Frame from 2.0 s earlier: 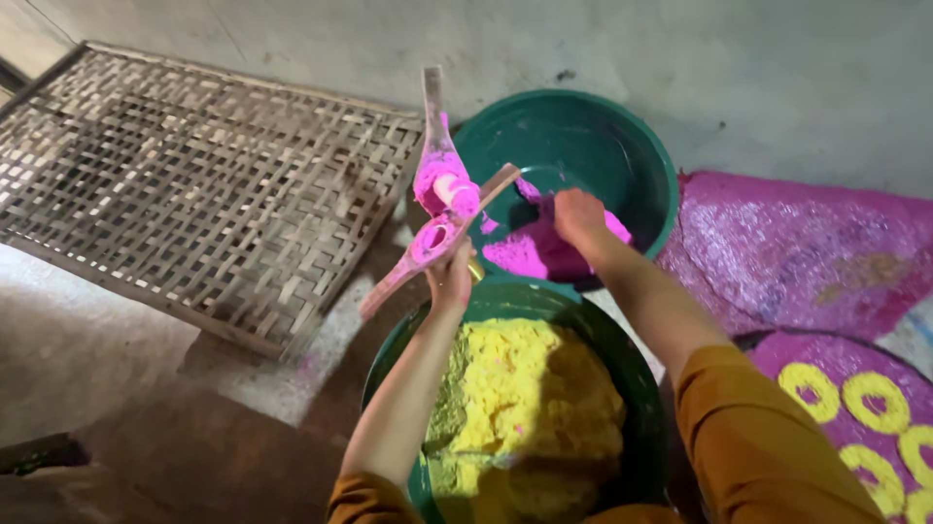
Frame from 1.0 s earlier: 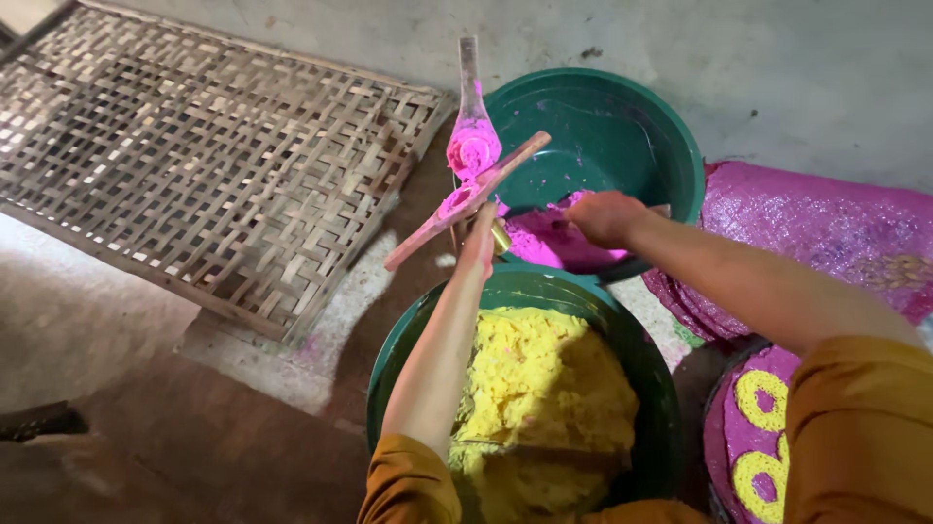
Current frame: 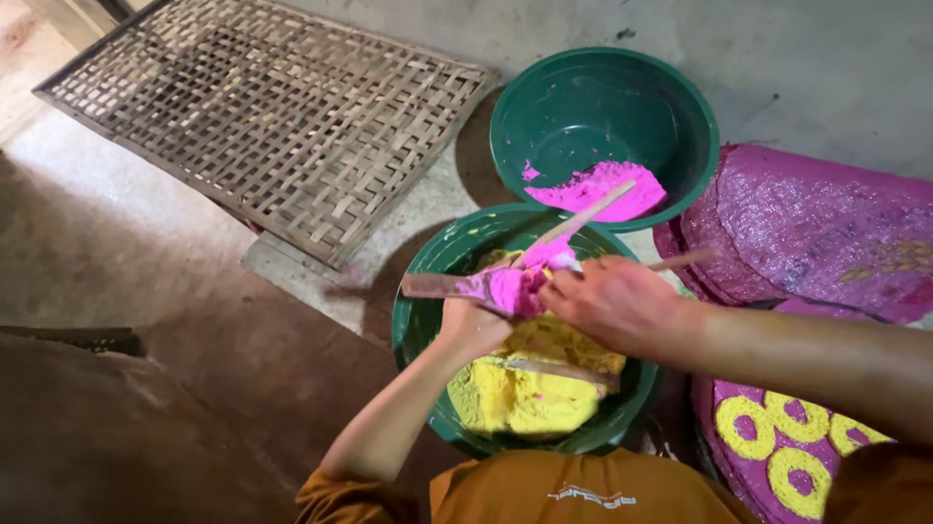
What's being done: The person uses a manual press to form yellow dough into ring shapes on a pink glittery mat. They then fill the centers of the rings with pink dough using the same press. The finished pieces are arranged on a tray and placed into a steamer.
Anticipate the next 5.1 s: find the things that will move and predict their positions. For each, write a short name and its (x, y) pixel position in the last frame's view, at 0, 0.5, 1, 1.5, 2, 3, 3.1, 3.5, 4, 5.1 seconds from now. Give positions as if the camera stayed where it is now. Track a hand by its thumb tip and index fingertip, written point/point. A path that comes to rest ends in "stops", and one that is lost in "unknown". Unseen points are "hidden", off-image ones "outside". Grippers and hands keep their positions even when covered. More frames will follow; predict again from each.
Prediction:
wooden dough press with brass nozzle, pink-stained: (518, 277) (486, 272) (499, 294) (497, 301) (473, 270) (405, 187) (414, 194) (466, 253) (494, 209) (492, 234)
wooden-handled spatula coated in pink dough: (620, 274) (639, 256) (677, 292) (693, 315) (662, 317) (595, 231) (637, 191) (665, 199) (596, 221) (623, 175)
left hand: (531, 294)/(525, 260) (508, 299)/(515, 266) (509, 320)/(506, 293) (496, 328)/(501, 314) (484, 287)/(485, 255) (432, 222)/(429, 205) (437, 235)/(435, 221) (459, 320)/(480, 296) (516, 265)/(512, 241) (495, 297)/(503, 268)
right hand: (575, 296)/(555, 280) (598, 282)/(557, 261) (643, 331)/(615, 313) (646, 345)/(614, 322) (655, 335)/(631, 318) (611, 250)/(603, 227) (651, 204)/(638, 190) (680, 218)/(670, 185) (600, 249)/(604, 218) (609, 167)/(616, 127)

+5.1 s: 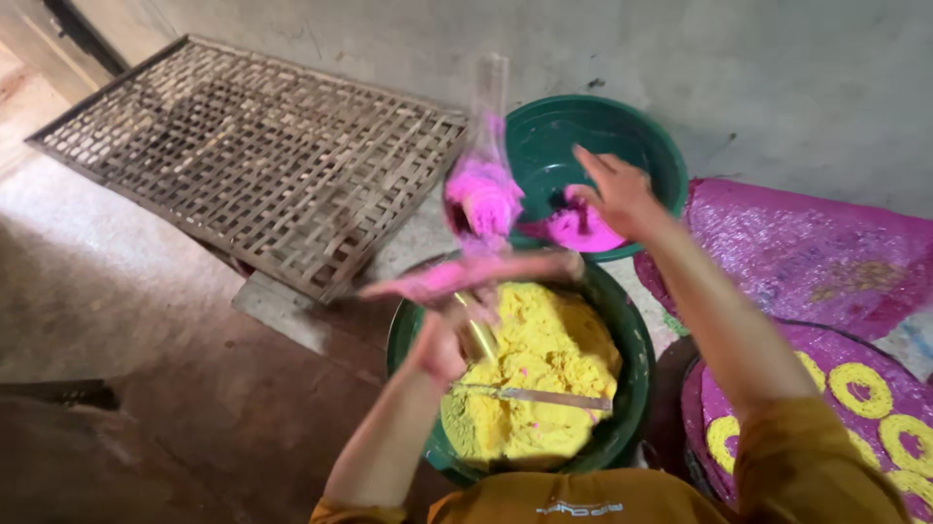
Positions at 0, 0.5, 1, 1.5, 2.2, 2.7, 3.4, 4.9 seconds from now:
wooden dough press with brass nozzle, pink-stained: (474, 255) (685, 430) (898, 484) outside (878, 447) outside outside (864, 361)
left hand: (479, 314)/(485, 287) (680, 464)/(665, 430) (905, 521)/(894, 497) (829, 358)/(885, 344) (782, 348)/(805, 349) (849, 393)/(874, 398) (876, 351)/(901, 355) (782, 274)/(804, 284)
right hand: (579, 189)/(582, 153) (828, 481)/(817, 463) outside outside (925, 494)/(894, 520) outside outside (910, 400)/(879, 404)

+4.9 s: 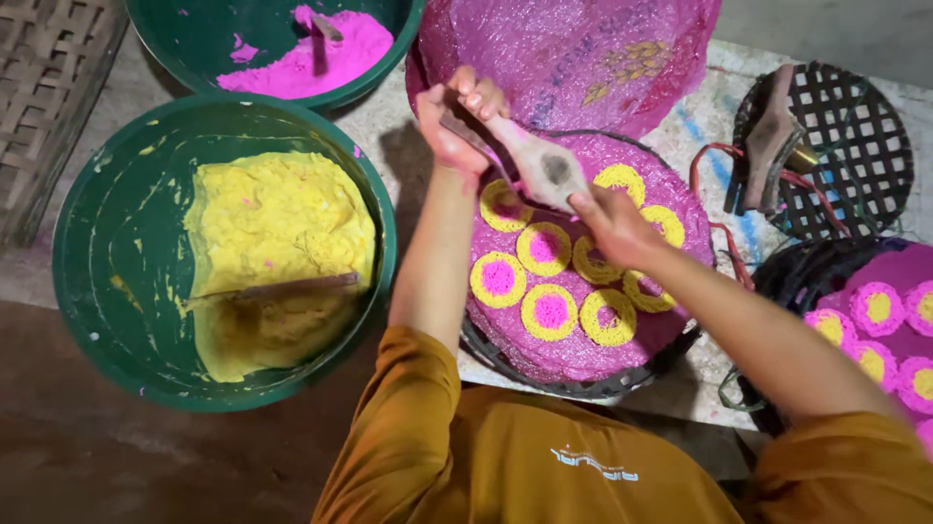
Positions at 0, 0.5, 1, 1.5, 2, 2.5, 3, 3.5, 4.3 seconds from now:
wooden dough press with brass nozzle, pink-stained: (539, 167) (735, 256) (751, 256) (598, 288) (561, 288) (627, 318) (627, 315) (644, 259) (649, 272)
round black tray with pink mat and yellow dough rings: (580, 262) (576, 275) (574, 259) (565, 249) stops
left hand: (439, 83)/(464, 90) (505, 354)/(449, 310) (452, 269)/(444, 237) (454, 199)/(505, 210) (432, 212)/(467, 234) (509, 223)/(534, 248) (524, 220)/(548, 246) (547, 159)/(566, 184) (559, 171)/(576, 199)
right hand: (578, 197)/(574, 201) (771, 321)/(702, 294) (807, 338)/(706, 320) (647, 295)/(631, 334) (601, 306)/(608, 331) (681, 334)/(684, 379) (667, 340)/(664, 360) (696, 286)/(690, 318) (697, 302)/(675, 322)

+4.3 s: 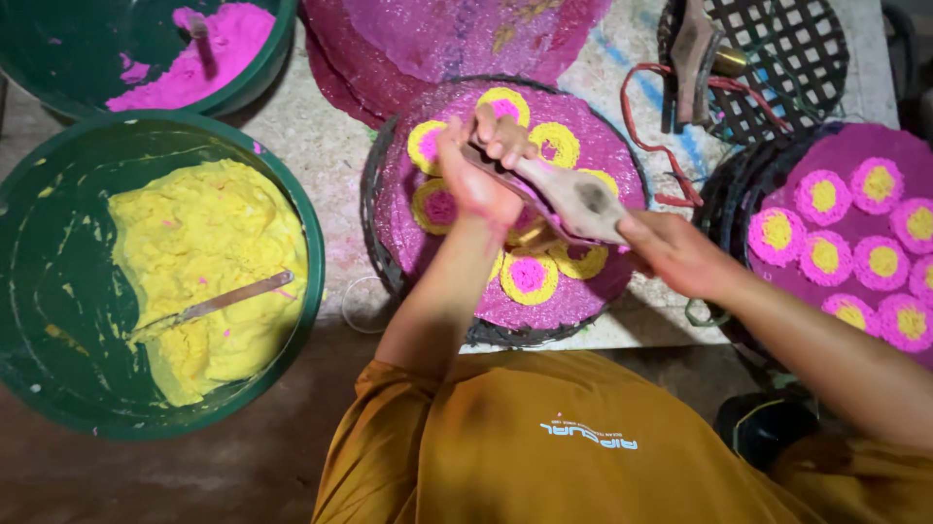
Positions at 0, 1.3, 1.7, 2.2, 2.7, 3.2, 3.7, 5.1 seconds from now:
wooden dough press with brass nozzle, pink-stained: (571, 204) (679, 213) (541, 326) outside outside outside outside (58, 186)
wooden-handled spatula coated in pink dough: (195, 25) (195, 25) (195, 25) (195, 25) (195, 25) (194, 48) (198, 46) (133, 157)
left hand: (458, 124)/(481, 147) (588, 262)/(585, 192) (562, 348)/(560, 306) outside outside outside outside (73, 208)/(63, 198)
right hand: (624, 222)/(615, 248) (726, 248)/(702, 256) (638, 393)/(651, 307) outside outside (187, 70)/(190, 61) (191, 72)/(177, 67) (62, 223)/outside

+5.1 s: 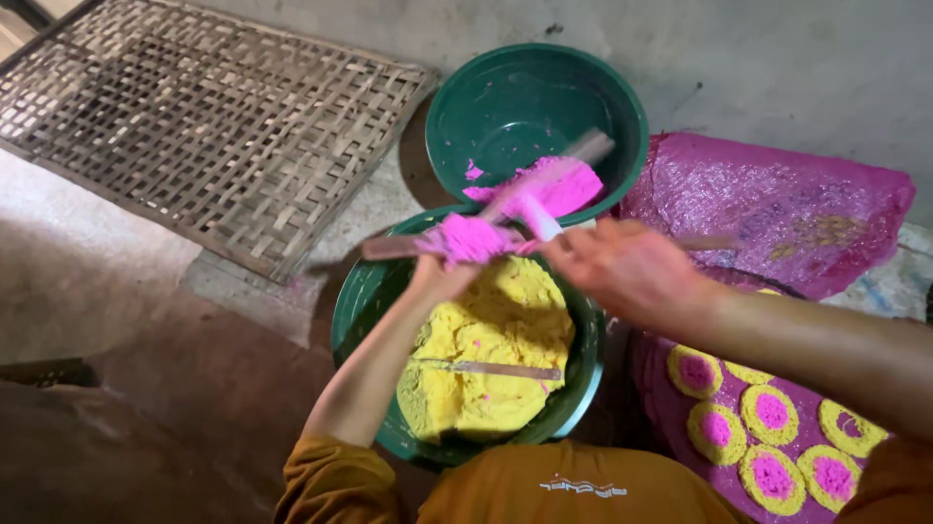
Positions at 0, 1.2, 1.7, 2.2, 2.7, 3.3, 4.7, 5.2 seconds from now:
wooden dough press with brass nozzle, pink-stained: (488, 230) (503, 251) (487, 269) (434, 237) (436, 208) (440, 216) outside outside
wooden-handled spatula coated in pink dough: (612, 245) (611, 225) (624, 253) (605, 254) (532, 236) (553, 161) stops
round black tray with pink mat and yellow dough rings: (765, 408) (765, 408) (765, 408) (765, 408) (765, 408) (765, 408) (795, 417) (781, 397)
left hand: (487, 246)/(484, 238) (506, 254)/(490, 225) (499, 280)/(492, 248) (444, 248)/(430, 216) (444, 235)/(423, 201) (455, 258)/(449, 239) (745, 480)/(686, 400) (709, 331)/(720, 298)
right hand: (587, 269)/(560, 243) (565, 265)/(547, 252) (580, 282)/(564, 267) (564, 272)/(549, 238) (523, 256)/(513, 232) (559, 163)/(566, 122) outside outside

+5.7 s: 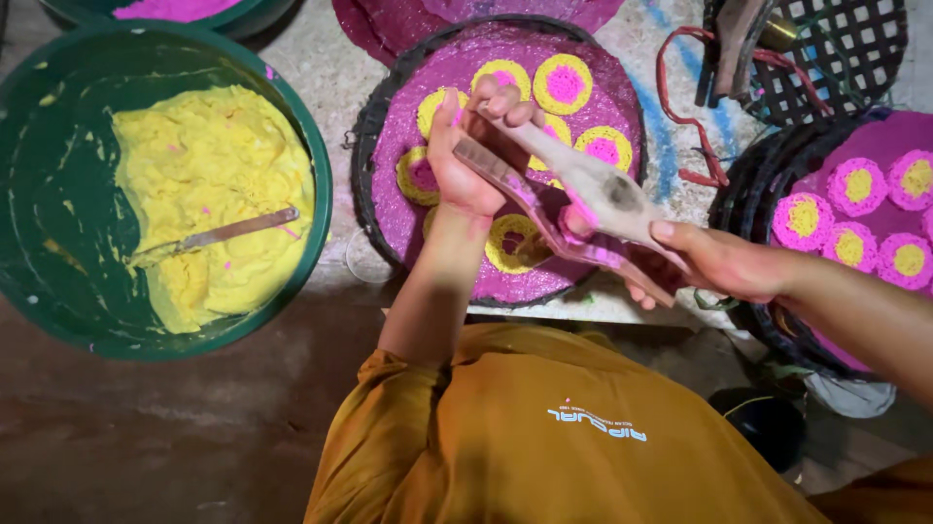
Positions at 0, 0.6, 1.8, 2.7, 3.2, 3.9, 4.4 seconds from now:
wooden dough press with brass nozzle, pink-stained: (590, 211) (559, 208) (589, 181) (642, 39) (659, 39) stops
left hand: (443, 95)/(486, 90) (411, 119)/(445, 129) (499, 58)/(533, 64) (388, 252)/(376, 226) (415, 215)/(406, 184) (475, 193)/(481, 163) (549, 238)/(540, 215)
right hand: (654, 223)/(623, 278) (615, 226)/(620, 278) (649, 207)/(630, 235) (630, 82)/(685, 76) (675, 156)/(695, 141) (709, 207)/(713, 191) outside

